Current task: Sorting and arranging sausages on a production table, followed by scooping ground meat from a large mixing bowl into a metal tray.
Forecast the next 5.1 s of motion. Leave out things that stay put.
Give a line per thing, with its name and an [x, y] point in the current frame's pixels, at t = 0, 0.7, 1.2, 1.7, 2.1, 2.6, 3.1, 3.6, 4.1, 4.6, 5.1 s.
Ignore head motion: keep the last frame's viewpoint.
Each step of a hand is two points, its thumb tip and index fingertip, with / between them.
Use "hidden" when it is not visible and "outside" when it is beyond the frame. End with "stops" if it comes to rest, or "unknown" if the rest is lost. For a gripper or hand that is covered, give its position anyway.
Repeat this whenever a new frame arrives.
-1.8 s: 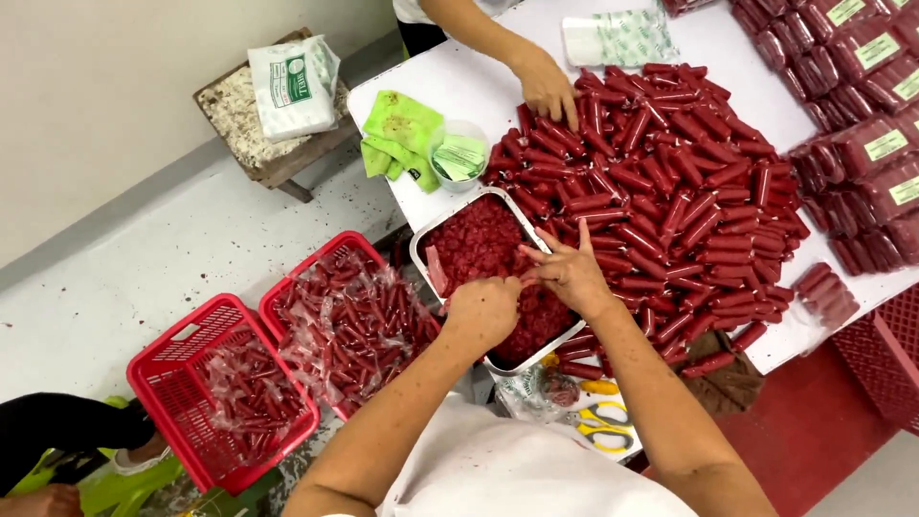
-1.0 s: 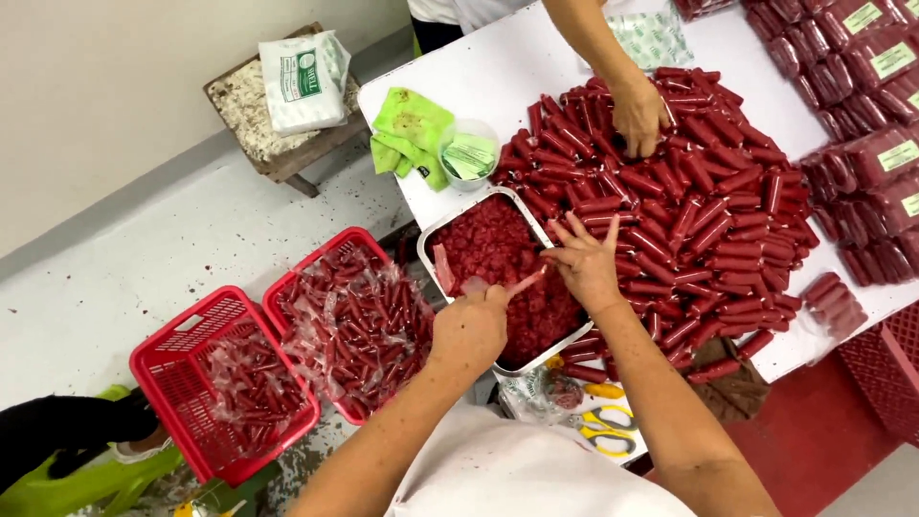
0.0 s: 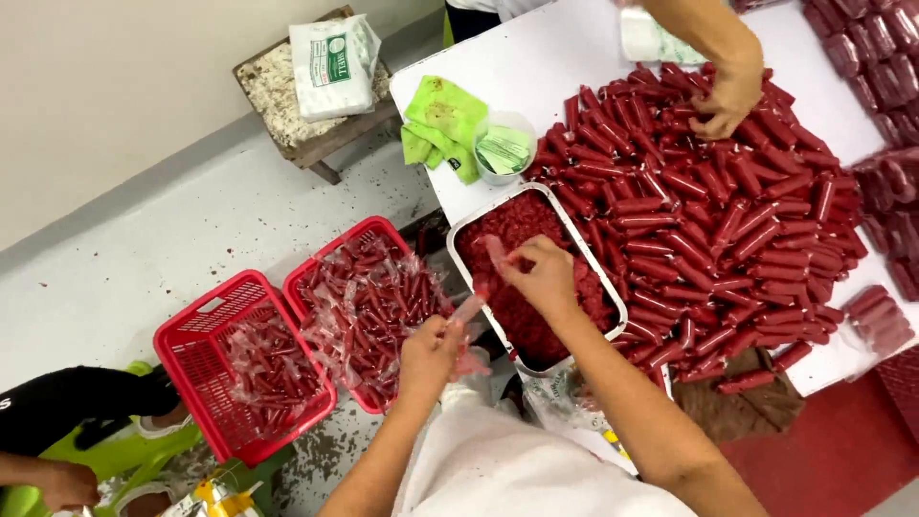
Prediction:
pink sausage casing: [467, 309] [493, 324] [575, 362] [629, 448] outside [634, 503] [619, 493] outside [610, 475] hidden hidden
pink sausage casing: [497, 254] [564, 349] [583, 416] outside outside outside outside outside hidden hidden hidden
white plastic bag: hidden hidden hidden [629, 490] [629, 490] [620, 448] [612, 444] [658, 499] [650, 500] [647, 491] [626, 484]
left hand: [471, 326]/[464, 344] [487, 320]/[486, 334] [585, 372]/[579, 381] [621, 452]/[613, 461] outside outside/[609, 516] [610, 511]/[599, 508] outside [596, 502]/[603, 490] outside [517, 457]/[535, 451]
right hand: [504, 272]/[508, 265] [576, 382]/[585, 345] [531, 490]/[587, 418] outside outside [568, 469]/[576, 463] [562, 465]/[581, 460] outside outside outside outside

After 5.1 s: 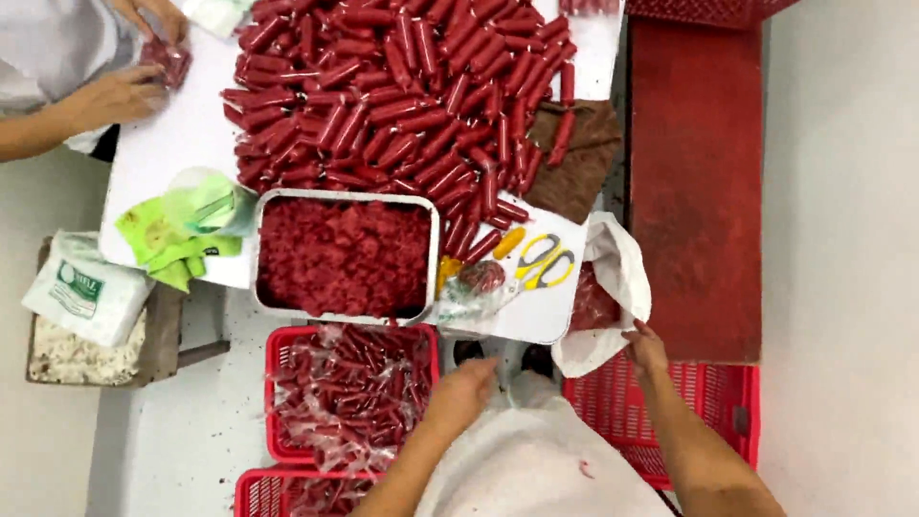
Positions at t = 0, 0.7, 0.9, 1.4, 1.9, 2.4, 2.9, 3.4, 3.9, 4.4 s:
rectangular metal tray: [346, 257] [346, 257] [346, 257] [346, 257] [359, 255] [343, 298] [363, 438] outside outside outside
white plastic bag: [603, 294] [605, 269] hidden hidden hidden hidden hidden hidden hidden hidden
left hand: [488, 380]/[497, 360] [294, 348]/[288, 338] [249, 329]/[250, 326] [237, 278]/[248, 278] [271, 222]/[286, 229] [237, 308]/[261, 306] outside/[333, 508] outside outside outside
right hand: [625, 332]/[635, 320] [628, 281]/[643, 264] [572, 245]/[574, 224] [477, 260]/[474, 254] [467, 252]/[465, 256] [463, 256]/[459, 258] [385, 309]/[397, 313] [373, 466]/[385, 460] outside outside

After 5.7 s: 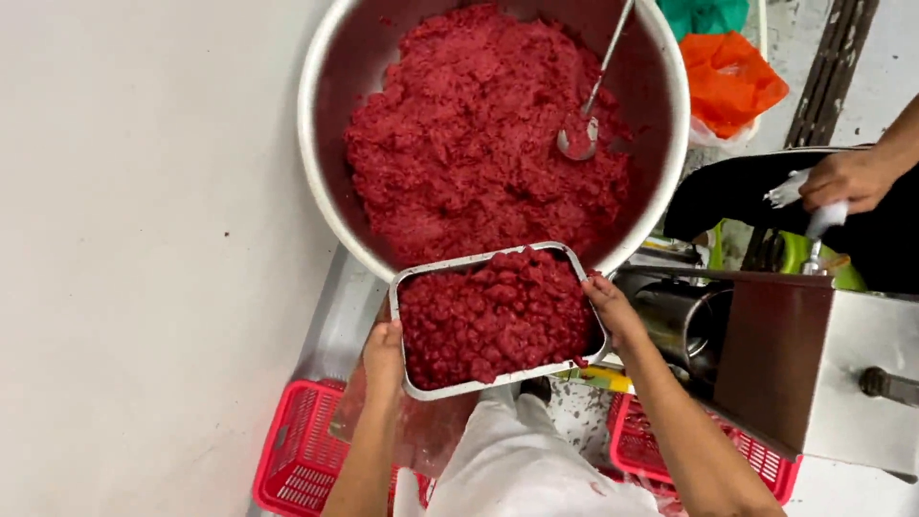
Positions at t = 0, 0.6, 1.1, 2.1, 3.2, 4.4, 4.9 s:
rectangular metal tray: [498, 320] [492, 317] [489, 309] [488, 297] [529, 219] [527, 200] [515, 187]
left hand: [397, 322]/[408, 334] [392, 313]/[375, 299] [387, 296]/[388, 276] [387, 287]/[391, 281] [528, 262]/[534, 256] [548, 193]/[547, 195] [521, 184]/[512, 183]
right hand: [581, 282]/[579, 290] [574, 280]/[576, 287] [569, 280]/[571, 284] [571, 273]/[575, 274] [617, 427]/[608, 419] [641, 202]/[617, 208] [609, 149]/[595, 155]

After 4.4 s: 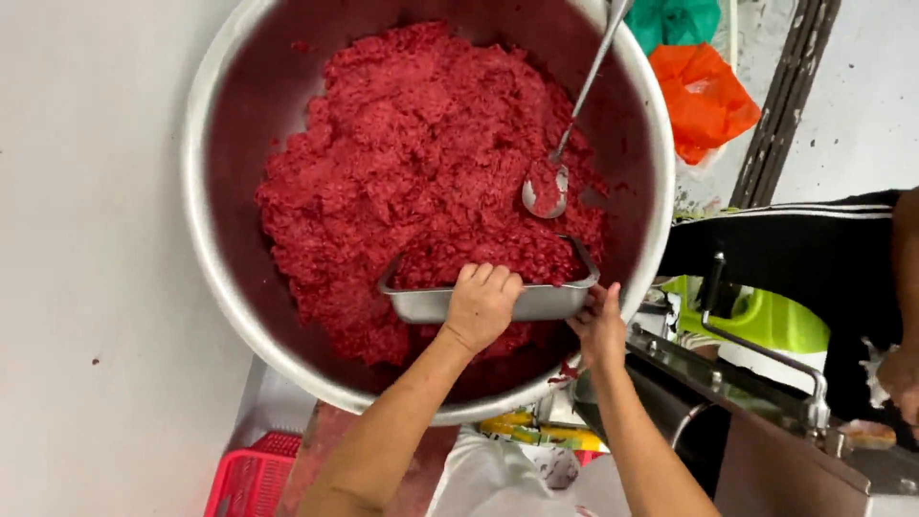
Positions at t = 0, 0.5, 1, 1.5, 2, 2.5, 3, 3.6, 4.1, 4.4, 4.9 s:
rectangular metal tray: [490, 280] [475, 272] [474, 281] [446, 275] [432, 237] [487, 240] [476, 397] [511, 381] [538, 388] [559, 376] [574, 381]
left hand: [516, 286]/[514, 285] [483, 282]/[472, 275] [458, 282]/[446, 292] [364, 246]/[376, 260] [299, 207]/[318, 204] [400, 244]/[400, 246] [506, 470]/[504, 476] [544, 403]/[551, 381] [616, 366]/[614, 339] [575, 372]/[584, 350] [582, 135]/[589, 119]
right hand: [621, 284]/[591, 278] [585, 226]/[567, 220] [612, 235]/[568, 220] [523, 197]/[512, 194] [534, 144]/[542, 149] [615, 182]/[590, 165] [587, 381]/[557, 367] [586, 423]/[613, 355] [608, 424]/[629, 326] [645, 425]/[661, 328] [653, 446]/[695, 372]

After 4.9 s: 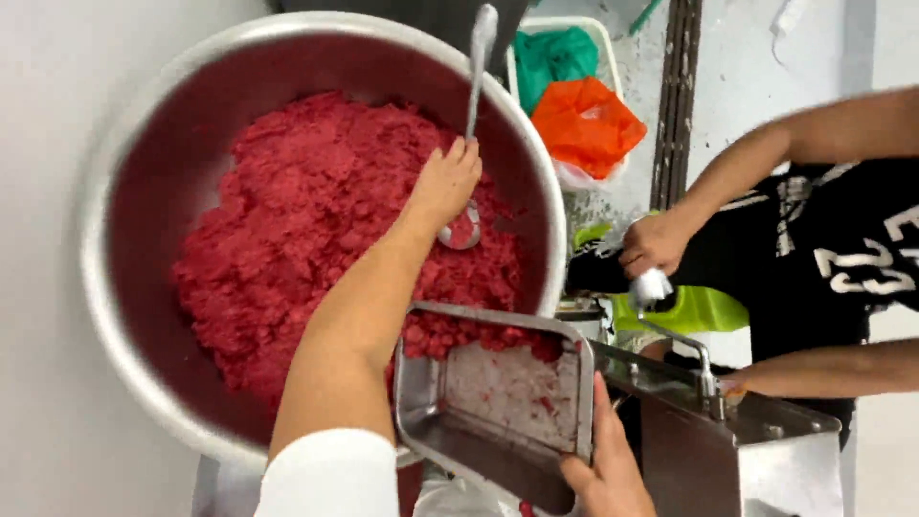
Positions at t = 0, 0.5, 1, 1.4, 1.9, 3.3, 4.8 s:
rectangular metal tray: [492, 402] [510, 405] [494, 398] [483, 406] [493, 402] [427, 322] [459, 310]
long metal ladle: [471, 129] [400, 144] [332, 361] [397, 463] [391, 434] outside [353, 488]
left hand: [472, 173]/[477, 158] [428, 162]/[420, 152] [316, 390]/[317, 362] [381, 457]/[416, 437] [382, 439]/[405, 412] outside/[332, 502] [361, 485]/[359, 446]
right hand: [569, 451]/[600, 371] [575, 459]/[613, 399] [564, 448]/[595, 368] [558, 460]/[584, 372] [576, 457]/[571, 365] [569, 333]/[472, 275] [616, 336]/[541, 258]

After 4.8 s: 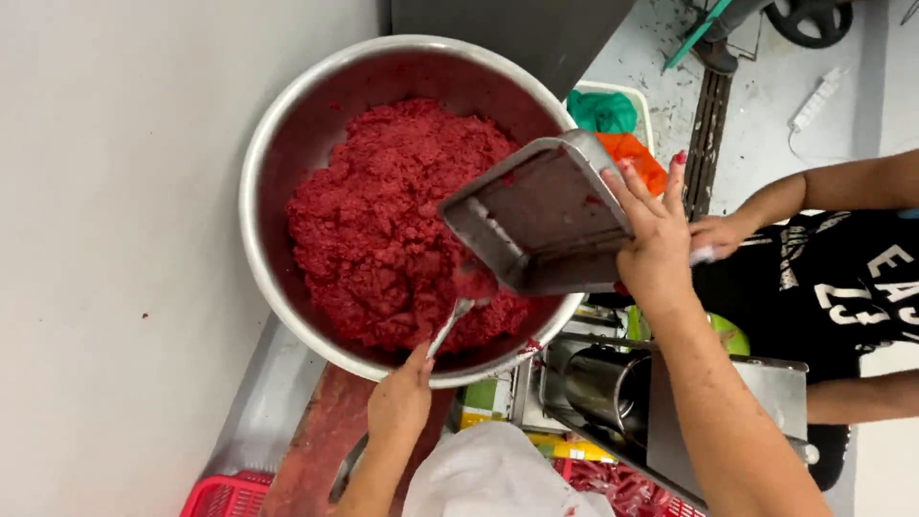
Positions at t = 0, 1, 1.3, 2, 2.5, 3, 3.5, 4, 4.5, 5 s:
rectangular metal tray: [543, 215] [565, 224] [591, 198] [551, 181] [484, 128] [500, 127] [454, 202] [359, 350] outside outside
long metal ladle: [427, 358] [421, 323] [373, 360] [362, 350] [429, 383] [385, 348] [365, 363] hidden hidden hidden
left hand: [428, 364]/[426, 342] [420, 328]/[422, 308] [370, 367]/[369, 347] [361, 357]/[357, 335] [430, 394]/[432, 367] [388, 361]/[374, 331] [357, 464]/[332, 442] outside outside outside
right hand: [648, 248]/[610, 174] [662, 252]/[625, 181] [692, 248]/[679, 165] [674, 260]/[698, 265] [580, 204]/[578, 130] [577, 203]/[600, 123] [604, 252]/[606, 250] [477, 329]/[494, 341] outside outside

